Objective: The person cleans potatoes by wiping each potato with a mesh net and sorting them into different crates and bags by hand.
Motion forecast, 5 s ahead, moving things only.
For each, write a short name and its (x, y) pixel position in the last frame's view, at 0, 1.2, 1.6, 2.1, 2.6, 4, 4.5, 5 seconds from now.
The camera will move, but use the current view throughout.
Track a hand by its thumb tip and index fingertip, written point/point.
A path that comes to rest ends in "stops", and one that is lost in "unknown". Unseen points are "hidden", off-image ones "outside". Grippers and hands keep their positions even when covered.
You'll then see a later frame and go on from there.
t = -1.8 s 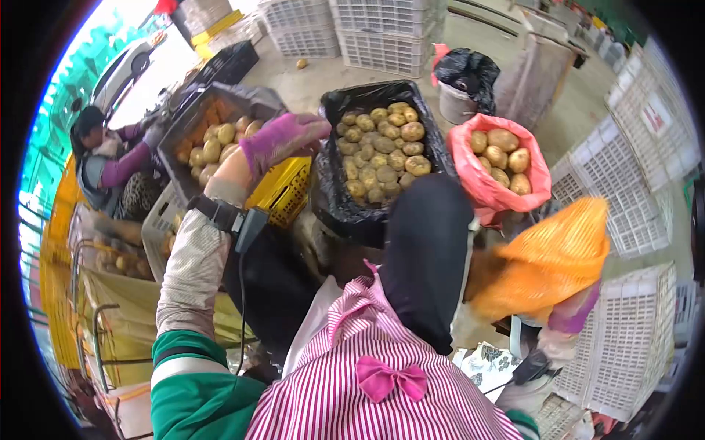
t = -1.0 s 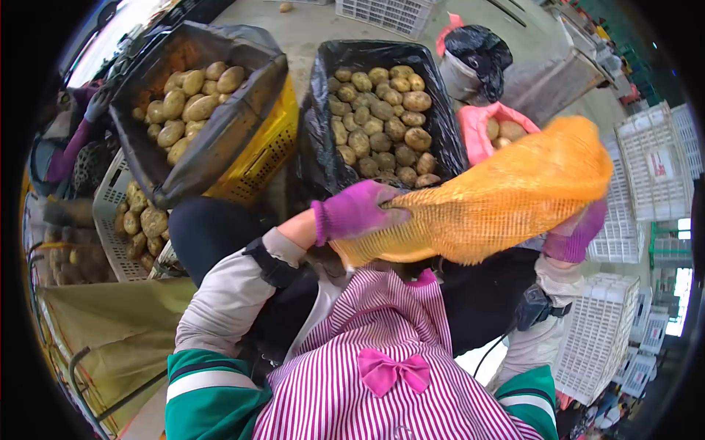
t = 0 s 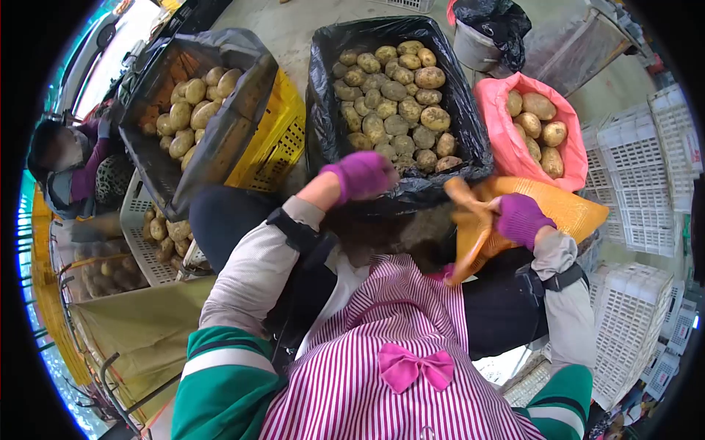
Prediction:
orange mesh net: (518, 214) (514, 194) (468, 216) (432, 235) (465, 214) (453, 231) (455, 223) (450, 232)
round yellow potato: hidden (384, 116) (303, 192) (315, 206) (359, 212) (353, 208) (342, 213) (348, 205)
left hand: (393, 180)/(385, 185) (393, 96)/(395, 116) (264, 178)/(318, 175) (291, 198)/(330, 191) (356, 204)/(359, 185) (354, 208)/(358, 185) (359, 243)/(349, 193) (333, 212)/(358, 189)
right hand: (490, 222)/(489, 212) (435, 211)/(447, 202) (381, 209)/(401, 210) (360, 224)/(360, 221) (375, 143)/(367, 151) (342, 209)/(348, 181) (407, 186)/(396, 161) (384, 174)/(374, 169)

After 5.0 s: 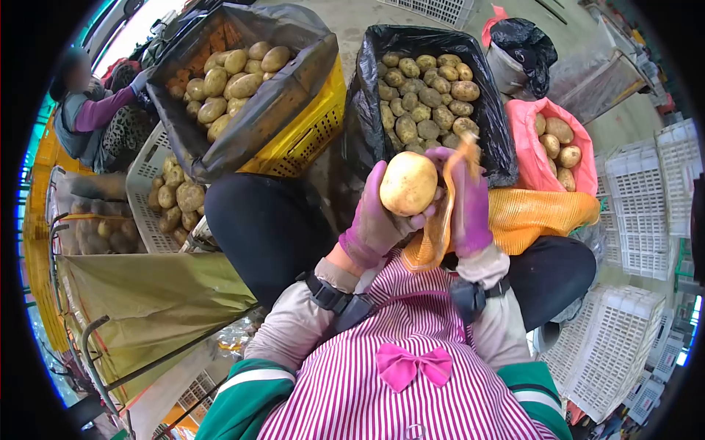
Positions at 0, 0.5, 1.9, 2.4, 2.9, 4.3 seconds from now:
orange mesh net: (501, 217) (506, 219) (506, 222) (512, 217) (505, 218) (565, 195)
round yellow potato: (408, 184) (428, 204) (416, 197) (436, 217) (211, 123) (211, 123)
left hand: (399, 185)/(416, 172) (414, 197)/(427, 182) (430, 208)/(429, 174) (437, 261)/(441, 184) (271, 75)/(288, 72) (477, 146)/(469, 115)
right hand: (452, 158)/(437, 154) (457, 163)/(444, 163) (450, 160)/(431, 156) (440, 178)/(432, 167) (523, 157)/(505, 155) (522, 191)/(512, 180)

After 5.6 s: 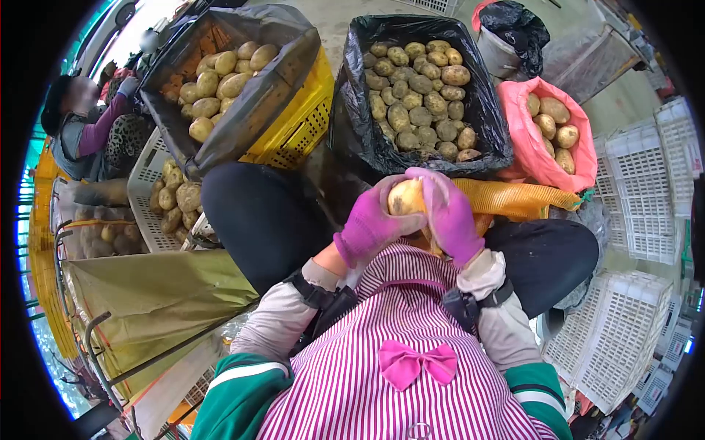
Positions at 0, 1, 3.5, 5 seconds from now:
orange mesh net: (496, 201) (503, 204) (473, 214) (530, 180)
oval yellow-brown potato: (408, 200) (419, 193) (199, 82) hidden
oblong tan potato: (467, 139) (467, 139) (467, 139) (477, 105)
left hand: (427, 223)/(413, 184) (416, 202)/(417, 171) (211, 67)/(222, 68) (476, 103)/(467, 97)
right hand: (425, 188)/(419, 176) (474, 163)/(457, 148) (444, 196)/(444, 182) (507, 191)/(504, 177)

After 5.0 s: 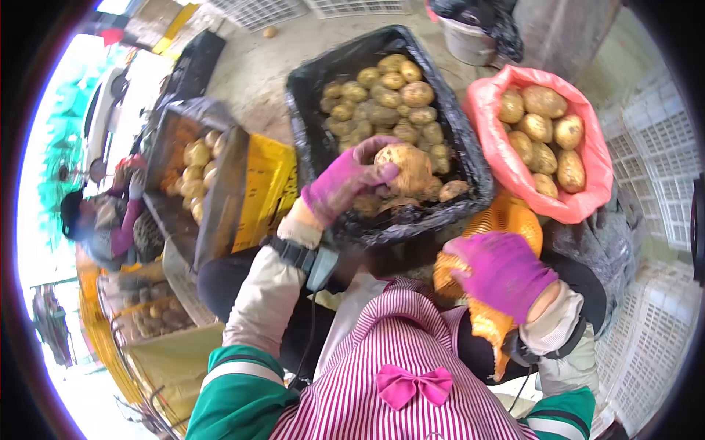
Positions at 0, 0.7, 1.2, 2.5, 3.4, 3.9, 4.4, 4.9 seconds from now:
orange mesh net: (493, 247) (419, 306) (411, 299) (410, 320) (411, 298) (383, 309) (460, 275) (469, 261)
oblong tan potato: (403, 168) (351, 281) (350, 275) (363, 284) (367, 266) (375, 253) (385, 236) (556, 162)
left hand: (398, 170)/(402, 150) (344, 278)/(350, 259) (318, 270)/(355, 260) (372, 317)/(340, 255) (370, 307)/(344, 277) (364, 297)/(345, 264) (358, 242)/(399, 223) (483, 161)/(481, 136)
right hand: (457, 273)/(457, 250) (341, 298)/(333, 279) (377, 241)/(375, 227) (348, 275)/(344, 255) (396, 233)/(390, 219) (330, 319)/(312, 298) (367, 282)/(373, 277) (369, 284)/(374, 281)

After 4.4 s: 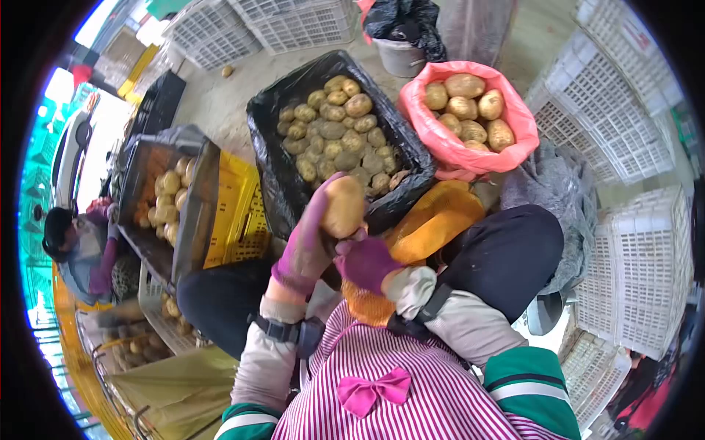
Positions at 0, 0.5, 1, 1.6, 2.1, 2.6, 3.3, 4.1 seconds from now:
orange mesh net: (419, 236) (426, 229) (417, 226) (415, 225) (382, 262) (355, 264) (342, 258) (337, 249)
oblong tan potato: (343, 207) (483, 129) stops
mud-caked brown potato: hidden hidden hidden (348, 142) (279, 204) (282, 242) (288, 239) (135, 424)
left hand: (318, 190)/(350, 181) (413, 132)/(410, 116) (374, 166)/(369, 152) (351, 156)/(345, 133) (249, 213)/(285, 193) (268, 270)/(274, 214) (283, 258)/(287, 216) (152, 420)/(120, 426)
right hand: (335, 258)/(340, 255) (338, 264)/(342, 262) (338, 268)/(346, 267) (336, 275)/(341, 273) (347, 214)/(345, 210) (323, 206)/(311, 197) (317, 242)/(307, 210) (303, 220)/(296, 207)

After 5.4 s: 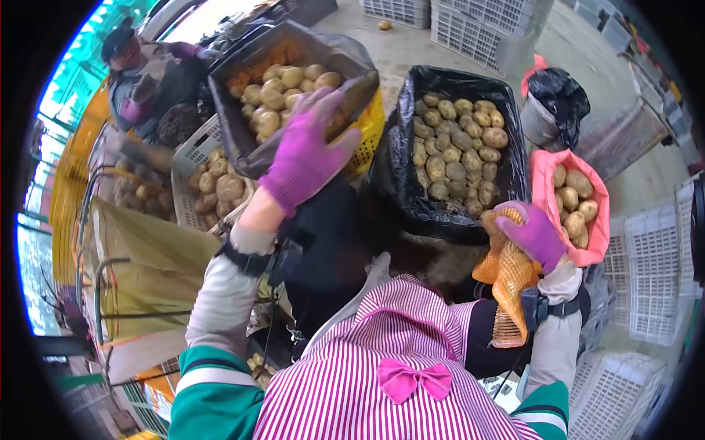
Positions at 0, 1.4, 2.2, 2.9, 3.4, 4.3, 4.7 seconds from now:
orange mesh net: (507, 269) (532, 241) (492, 250) (475, 257) (447, 269) (516, 239) (527, 227)
oblong dirt-speckled potato: hidden (480, 127) (480, 194) (445, 205) (75, 212) hidden hidden
left hand: (350, 131)/(343, 95) (465, 116)/(487, 128) (488, 192)/(492, 186) (458, 232)/(449, 190) (80, 226)/(92, 208) (447, 151)/(445, 148) (481, 140)/(468, 120)
right hand: (501, 219)/(498, 210) (508, 223)/(510, 202) (497, 175)/(485, 166) (479, 199)/(467, 182) (448, 213)/(440, 200) (467, 247)/(464, 230) (483, 242)/(483, 217)

